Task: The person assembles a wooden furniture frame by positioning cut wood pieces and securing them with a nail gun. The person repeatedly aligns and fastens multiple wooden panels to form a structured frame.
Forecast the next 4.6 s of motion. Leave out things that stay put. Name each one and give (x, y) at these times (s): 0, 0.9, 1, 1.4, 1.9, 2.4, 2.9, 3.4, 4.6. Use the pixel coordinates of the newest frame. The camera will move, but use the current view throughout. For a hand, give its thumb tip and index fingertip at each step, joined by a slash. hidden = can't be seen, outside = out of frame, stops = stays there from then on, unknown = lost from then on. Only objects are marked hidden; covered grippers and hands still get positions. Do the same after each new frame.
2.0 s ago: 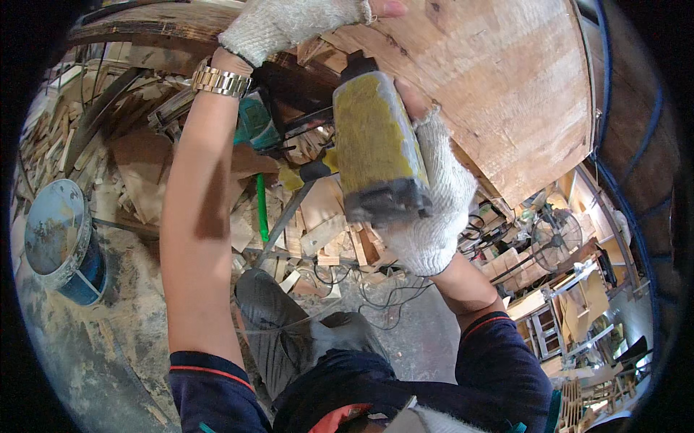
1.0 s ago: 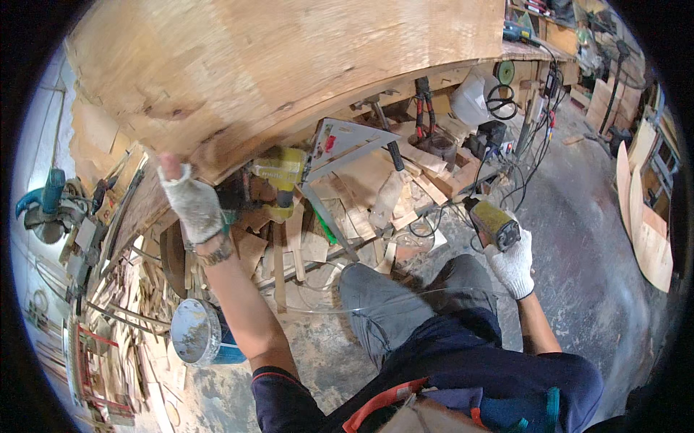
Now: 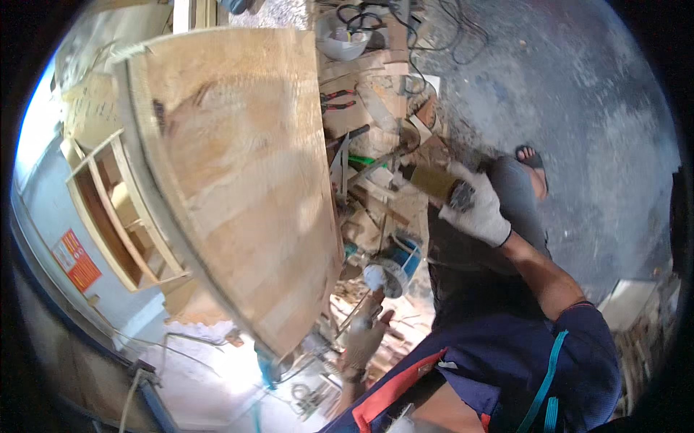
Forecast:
yellow pneumatic nail gun: (436, 185) (391, 223) (381, 214) (368, 208) (369, 232) (373, 242) (383, 195) (371, 178) (353, 175)
left hand: (371, 307)/(355, 290) (294, 147)/(296, 132) (295, 146)/(295, 132) (298, 147)/(290, 133) (303, 150)/(296, 132) (323, 114)/(326, 85) (129, 80)/(123, 57) (131, 116)/(125, 92) (151, 98)/(150, 80)
right hand: (432, 211)/(437, 173) (383, 227)/(373, 218) (372, 221)/(363, 213) (358, 217)/(353, 216) (360, 244)/(355, 238) (366, 253)/(359, 241) (370, 203)/(364, 213) (359, 191)/(354, 187) (332, 196)/(324, 193)

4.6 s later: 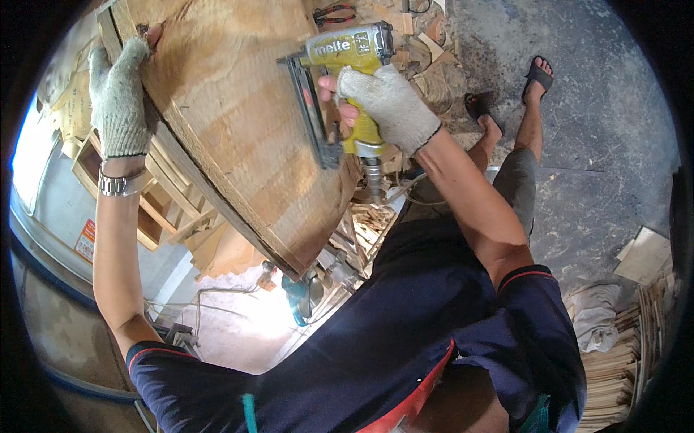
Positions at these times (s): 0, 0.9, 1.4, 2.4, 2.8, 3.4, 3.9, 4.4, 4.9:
yellow pneumatic nail gun: (345, 63) (319, 119) outside outside outside outside outside (335, 55) (353, 46)
left hand: (135, 41)/(134, 34) (136, 37)/(123, 23) (171, 38)/(127, 35) (179, 81)/(118, 77) (187, 100)/(126, 105) (184, 138)/(128, 134) (168, 90)/(114, 108) (147, 72)/(115, 64) (140, 98)/(105, 105)
right hand: (324, 83)/(319, 87) (302, 164)/(306, 123) outside/(206, 2) (288, 40)/(304, 12) (281, 28)/(290, 2) outside/(328, 6) outside/(295, 12) (313, 74)/(308, 74) (329, 72)/(321, 54)

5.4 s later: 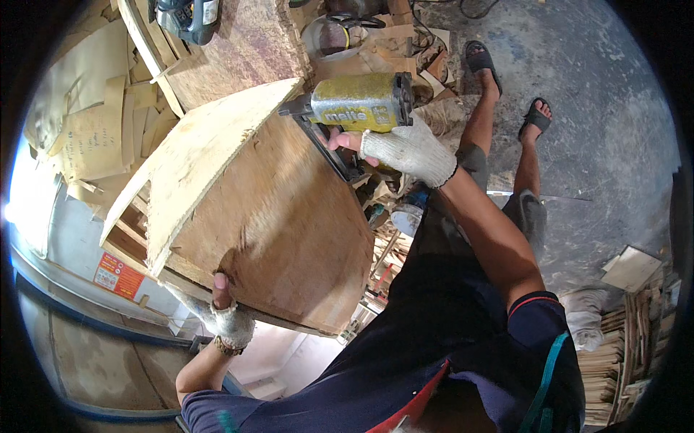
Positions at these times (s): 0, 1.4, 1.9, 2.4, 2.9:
yellow pneumatic nail gun: (354, 108) (369, 129) (377, 159) (388, 166) (611, 233)
left hand: (214, 276)/(223, 247) (208, 300)/(231, 261) (190, 300)/(210, 261) (191, 266)/(159, 250) (222, 195)/(181, 180)
right hand: (336, 145)/(335, 132) (355, 160)/(355, 147) (368, 187)/(361, 170) (385, 195)/(383, 182) (625, 238)/(624, 226)

